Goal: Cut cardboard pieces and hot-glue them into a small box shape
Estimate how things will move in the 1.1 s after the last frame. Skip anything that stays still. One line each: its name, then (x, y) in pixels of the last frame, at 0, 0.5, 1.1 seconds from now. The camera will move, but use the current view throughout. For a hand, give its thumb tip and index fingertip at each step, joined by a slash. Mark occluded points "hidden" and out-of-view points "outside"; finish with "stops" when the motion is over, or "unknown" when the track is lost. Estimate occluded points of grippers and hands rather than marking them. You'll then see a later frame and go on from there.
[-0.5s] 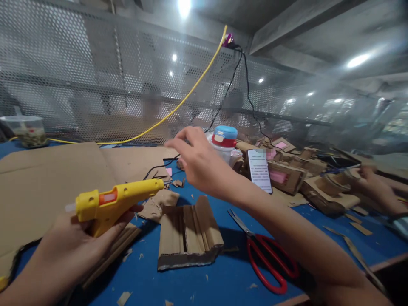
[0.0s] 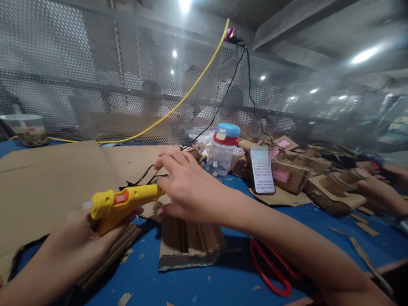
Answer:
left hand: (131, 218)/(134, 209) (140, 219)/(145, 211) (138, 224)/(143, 212)
right hand: (160, 201)/(163, 189) (172, 196)/(167, 202) (172, 199)/(168, 209)

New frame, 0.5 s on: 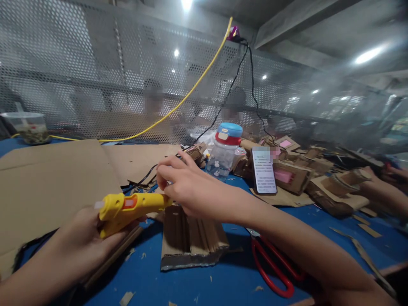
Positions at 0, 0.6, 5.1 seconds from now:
yellow hot glue gun: (129, 208) (127, 208) (124, 250)
right hand: (174, 196)/(169, 202) (173, 198)/(170, 208) (200, 163)/(163, 144)

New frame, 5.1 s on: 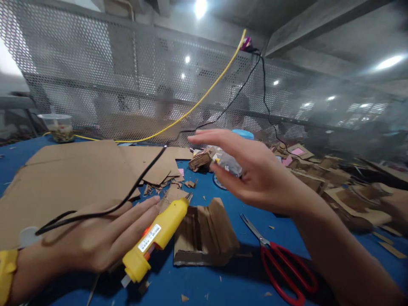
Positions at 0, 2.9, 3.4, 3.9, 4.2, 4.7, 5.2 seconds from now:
yellow hot glue gun: (155, 237) hidden (128, 178) (143, 181) (144, 183) hidden hidden
right hand: (218, 168)/(187, 150) (187, 189)/(176, 202) (192, 181)/(178, 184) (225, 184)/(225, 191) (231, 180)/(242, 197) (226, 182)/(223, 191) (230, 180)/(222, 181)

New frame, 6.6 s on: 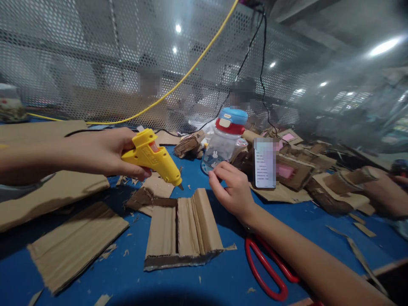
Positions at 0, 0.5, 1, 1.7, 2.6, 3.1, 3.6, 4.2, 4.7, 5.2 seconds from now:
yellow hot glue gun: (154, 156) (154, 158) (154, 160) (155, 167) (156, 168) (156, 168) (156, 168) (156, 167) stops
left hand: (149, 175)/(150, 166) (151, 178)/(150, 171) (149, 179)/(151, 168) (144, 177)/(149, 171) (145, 176)/(151, 170) (146, 177)/(150, 173) (144, 177)/(150, 174) (145, 177)/(150, 174) (142, 177)/(149, 171) (141, 177)/(152, 169)
right hand: (210, 172)/(214, 187) (210, 173)/(214, 188) (212, 174)/(214, 188) (204, 179)/(207, 191) (202, 181)/(205, 192) (201, 184)/(203, 194) (200, 187)/(200, 195) stops

